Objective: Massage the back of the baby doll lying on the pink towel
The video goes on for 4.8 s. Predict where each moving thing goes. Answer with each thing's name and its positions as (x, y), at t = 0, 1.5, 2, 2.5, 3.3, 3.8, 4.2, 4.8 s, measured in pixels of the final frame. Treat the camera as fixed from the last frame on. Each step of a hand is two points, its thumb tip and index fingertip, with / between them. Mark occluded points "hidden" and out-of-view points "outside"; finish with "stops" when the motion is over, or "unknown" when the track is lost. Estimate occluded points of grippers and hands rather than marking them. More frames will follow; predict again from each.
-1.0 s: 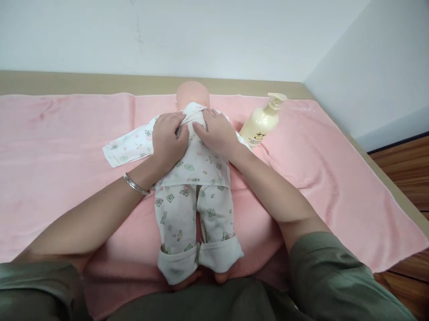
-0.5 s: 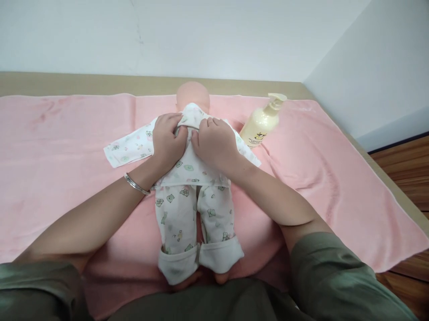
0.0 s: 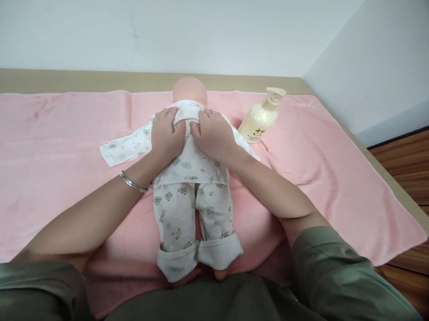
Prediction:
right hand: (191, 120)/(198, 122) (187, 124)/(191, 109) (188, 118)/(191, 112) (191, 124)/(192, 113) (193, 117)/(197, 119) (190, 125)/(192, 116) (186, 121)/(190, 106) (189, 122)/(191, 110)

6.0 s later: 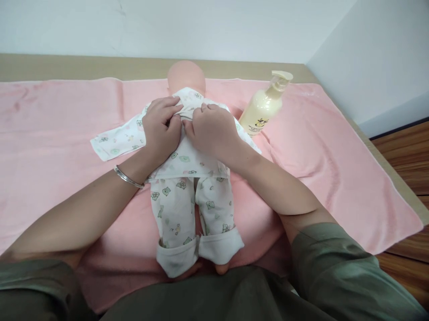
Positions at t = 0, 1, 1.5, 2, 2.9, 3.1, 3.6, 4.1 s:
left hand: (180, 112)/(182, 108) (181, 110)/(185, 106) (180, 110)/(183, 102) (177, 115)/(181, 102) (174, 103)/(179, 101) (176, 100)/(177, 99) (179, 103)/(177, 99) (179, 107)/(176, 99)
right hand: (187, 120)/(196, 129) (185, 119)/(187, 99) (185, 116)/(186, 106) (189, 112)/(194, 112) (189, 107)/(178, 96) (186, 112)/(184, 91) (194, 114)/(190, 82) (193, 117)/(185, 72)

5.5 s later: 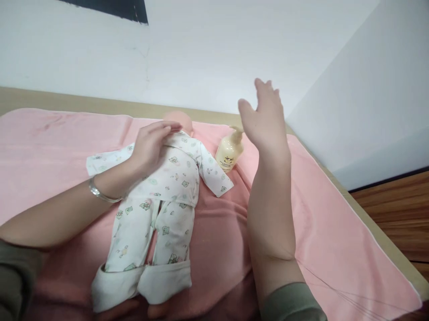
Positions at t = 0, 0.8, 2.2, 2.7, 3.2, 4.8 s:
left hand: (169, 126)/(177, 126) (206, 112)/(221, 114) unknown
right hand: (242, 101)/(251, 73) (218, 114)/(223, 126) (221, 120)/(230, 117) (220, 119)/(228, 117) (222, 118)/(228, 120) unknown

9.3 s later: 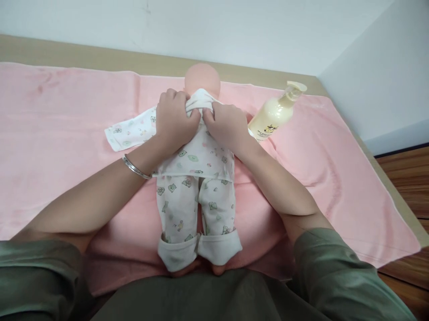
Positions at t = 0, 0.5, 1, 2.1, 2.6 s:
left hand: (202, 107)/(195, 106) (204, 110)/(189, 115) (203, 108)/(198, 114) (194, 111)/(193, 117) (198, 110)/(193, 114)
right hand: (204, 106)/(209, 119) (210, 99)/(212, 113) (205, 110)/(205, 117) (204, 108)/(206, 110) (202, 108)/(205, 111)

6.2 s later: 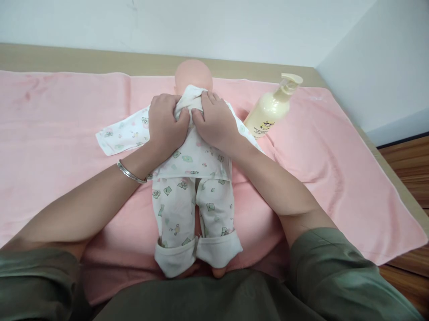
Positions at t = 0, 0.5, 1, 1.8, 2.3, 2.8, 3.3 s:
right hand: (194, 104)/(198, 94) (195, 106)/(199, 108) (196, 106)/(202, 107) (195, 107)/(200, 109) (193, 105)/(200, 111) (194, 112)/(192, 112) (195, 115)/(192, 114)

